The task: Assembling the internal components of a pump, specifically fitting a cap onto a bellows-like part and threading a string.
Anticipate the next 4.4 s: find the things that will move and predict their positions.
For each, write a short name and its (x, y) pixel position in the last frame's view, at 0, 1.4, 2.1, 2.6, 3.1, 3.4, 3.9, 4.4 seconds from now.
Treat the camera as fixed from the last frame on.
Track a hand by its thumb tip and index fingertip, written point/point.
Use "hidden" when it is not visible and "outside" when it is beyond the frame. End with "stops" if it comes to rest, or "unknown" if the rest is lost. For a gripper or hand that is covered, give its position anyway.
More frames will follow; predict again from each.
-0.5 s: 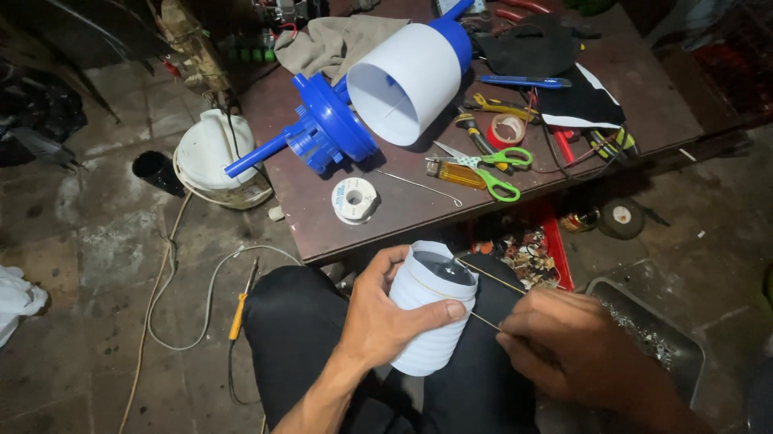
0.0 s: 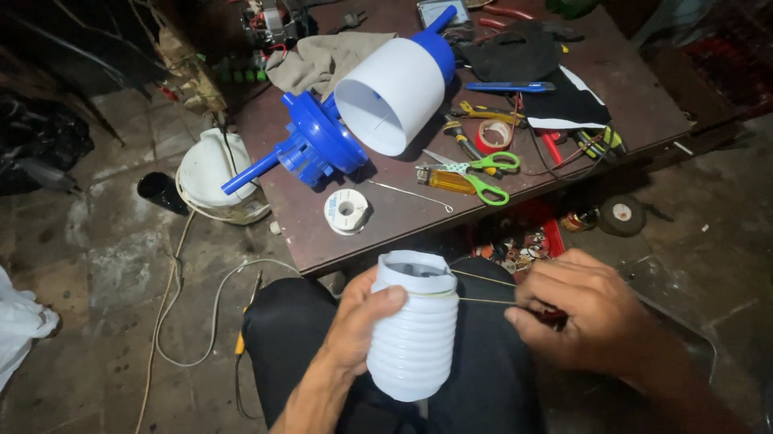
white ribbed plastic bellows: (413, 328) (399, 348) (384, 342) (375, 351) (426, 404) (446, 403) (445, 340) (441, 327)
thin yellowish elastic string: (473, 300) (475, 326) (465, 296) (438, 296) (451, 341) (466, 341) (458, 324) (453, 317)
left hand: (406, 297)/(426, 276) (365, 332)/(439, 277) (331, 349)/(423, 286) (314, 369)/(418, 296) (396, 429)/(451, 367) outside/(477, 365) (466, 385)/(446, 293) (454, 362)/(431, 285)
right hand: (510, 313)/(532, 315) (575, 344)/(553, 342) (601, 281)/(590, 283) (527, 255)/(488, 235) (486, 292)/(431, 302) (487, 348)/(440, 350) (492, 384)/(471, 380) (497, 383)/(465, 365)

